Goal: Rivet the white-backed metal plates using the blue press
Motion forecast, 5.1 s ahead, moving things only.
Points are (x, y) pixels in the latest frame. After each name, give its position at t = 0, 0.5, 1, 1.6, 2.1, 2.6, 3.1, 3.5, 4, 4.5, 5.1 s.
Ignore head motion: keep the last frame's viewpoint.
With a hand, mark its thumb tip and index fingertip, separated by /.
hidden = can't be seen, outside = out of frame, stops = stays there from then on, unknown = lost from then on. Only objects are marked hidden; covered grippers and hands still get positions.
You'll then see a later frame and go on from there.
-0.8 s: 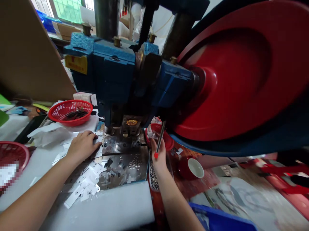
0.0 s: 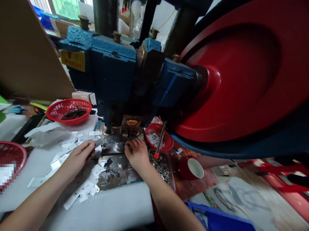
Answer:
white-backed metal plate: (97, 143) (109, 149) (120, 151) (123, 138) (123, 135) (126, 144) (126, 144) (126, 144) hidden hidden hidden
small dark metal piece: hidden hidden hidden hidden hidden hidden hidden hidden hidden (119, 155) (121, 137)
left hand: (96, 143)/(95, 150) (106, 150)/(113, 150) (115, 151)/(117, 149) (121, 137)/(123, 134) (119, 137)/(120, 133) (119, 165)/(120, 163) (118, 166)/(118, 165) (118, 166)/(117, 164) (117, 166)/(117, 164) (115, 157)/(118, 157) (120, 137)/(120, 136)
right hand: (127, 146)/(124, 147) (126, 145)/(121, 140) (125, 148)/(120, 149) (129, 139)/(127, 135) (131, 139)/(130, 135) (142, 150)/(138, 150) (131, 152)/(131, 152) (133, 151)/(131, 152) (125, 140)/(123, 140) (128, 141)/(125, 137) (132, 144)/(124, 139)

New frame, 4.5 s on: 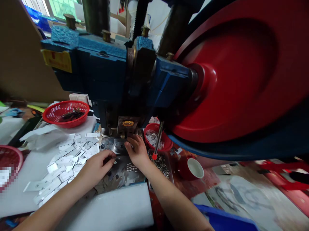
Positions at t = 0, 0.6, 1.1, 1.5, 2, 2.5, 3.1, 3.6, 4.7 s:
white-backed metal plate: hidden hidden hidden (138, 141) (150, 155) (149, 146) (148, 136) hidden hidden
white-backed metal plate: hidden hidden hidden hidden hidden hidden (92, 152) (103, 156) (115, 159)
small dark metal piece: (116, 156) (119, 138) (118, 138) hidden hidden hidden hidden hidden hidden
left hand: (113, 159)/(115, 158) (118, 138)/(118, 137) (117, 139)/(118, 137) (113, 136)/(113, 134) (91, 148)/(92, 145) (82, 152)/(83, 148) (95, 155)/(94, 147) (98, 151)/(99, 149) (112, 157)/(115, 157)
right hand: (126, 142)/(122, 138) (130, 145)/(122, 140) (128, 144)/(121, 140) (138, 144)/(133, 140) (157, 155)/(149, 153) unknown

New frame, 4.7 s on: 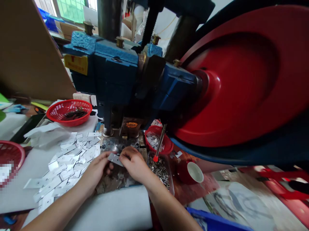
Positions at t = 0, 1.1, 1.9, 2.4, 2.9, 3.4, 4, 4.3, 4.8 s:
white-backed metal plate: (116, 159) (123, 140) (127, 146) (127, 146) (127, 146) (127, 146) hidden hidden hidden
small dark metal piece: hidden hidden (110, 167) (110, 164) (107, 163) (109, 164) (117, 141) (119, 140) (122, 139)
left hand: (113, 157)/(116, 157) (117, 140)/(118, 138) (111, 167)/(113, 166) (108, 166)/(109, 164) (105, 163)/(107, 163) (107, 164)/(108, 163) (114, 143)/(115, 142) (117, 139)/(117, 139) (120, 138)/(120, 138)
right hand: (121, 156)/(118, 160) (132, 140)/(130, 137) (134, 156)/(131, 152) (134, 155)/(132, 151) (136, 153)/(133, 152) (134, 155)/(132, 155) (123, 144)/(122, 143) (123, 146)/(122, 141) (128, 145)/(127, 139)

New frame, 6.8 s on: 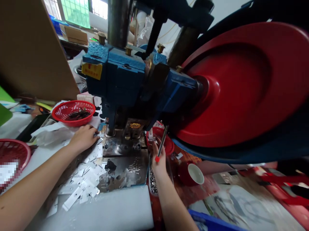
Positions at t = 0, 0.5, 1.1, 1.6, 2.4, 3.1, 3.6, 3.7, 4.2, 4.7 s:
white-backed metal plate: hidden (95, 146) (102, 160) (116, 158) (119, 159) (124, 149) (127, 140) (127, 140) (128, 146) (128, 146)
left hand: (99, 136)/(98, 133) (99, 146)/(98, 144) (104, 157)/(104, 163) (111, 160)/(114, 155) (114, 163)/(118, 157) (122, 150)/(124, 150) (122, 140)/(127, 137) (123, 140)/(128, 137) (96, 139)/(99, 137) (99, 149)/(100, 147)
right hand: (152, 143)/(150, 139) (132, 166)/(129, 167) (132, 148)/(129, 150) (130, 141)/(127, 141) (132, 147)/(124, 142) (130, 151)/(127, 151) (129, 140)/(128, 136) (129, 140)/(127, 138) (141, 148)/(139, 148) (127, 163)/(123, 163)

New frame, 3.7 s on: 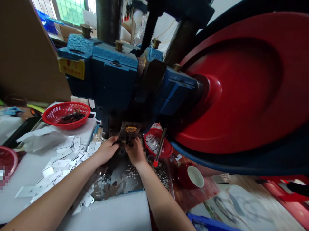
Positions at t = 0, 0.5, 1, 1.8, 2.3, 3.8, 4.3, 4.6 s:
white-backed metal plate: (123, 143) (125, 149) (125, 149) (125, 149) (125, 149) hidden hidden hidden
small dark metal piece: hidden hidden hidden hidden (110, 164) (118, 143) (119, 141) (117, 139)
left hand: (119, 143)/(124, 140) (90, 142)/(93, 140) (94, 153)/(95, 151) (106, 176)/(111, 174) (108, 164)/(111, 160) (117, 143)/(118, 140) (117, 142)/(119, 138) (116, 139)/(116, 136)
right hand: (126, 143)/(124, 140) (139, 152)/(136, 151) (124, 167)/(120, 167) (133, 158)/(131, 155) (135, 156)/(132, 158) (123, 149)/(122, 145) (126, 147)/(124, 142) (123, 151)/(121, 146)

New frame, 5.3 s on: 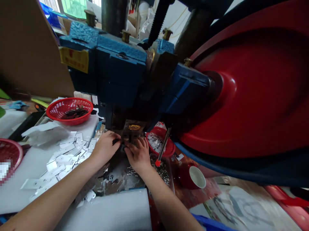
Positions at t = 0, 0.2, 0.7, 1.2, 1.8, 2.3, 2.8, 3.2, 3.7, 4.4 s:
white-backed metal plate: hidden hidden (152, 160) (152, 152) (148, 139) hidden hidden hidden hidden hidden
white-backed metal plate: hidden hidden hidden hidden hidden (96, 144) (99, 159) (103, 159) (113, 159) (115, 161)
left hand: (120, 139)/(121, 138) (120, 140)/(122, 137) (108, 142)/(109, 141) (92, 151)/(94, 148) (98, 152)/(100, 135) (95, 143)/(97, 142) (96, 153)/(96, 147) (101, 156)/(101, 149) (106, 156)/(109, 151) (108, 162)/(110, 151)
right hand: (126, 148)/(124, 143) (125, 147)/(123, 143) (162, 159)/(150, 155) (151, 153)/(145, 147) (150, 143)/(150, 142) (140, 153)/(136, 154) unknown

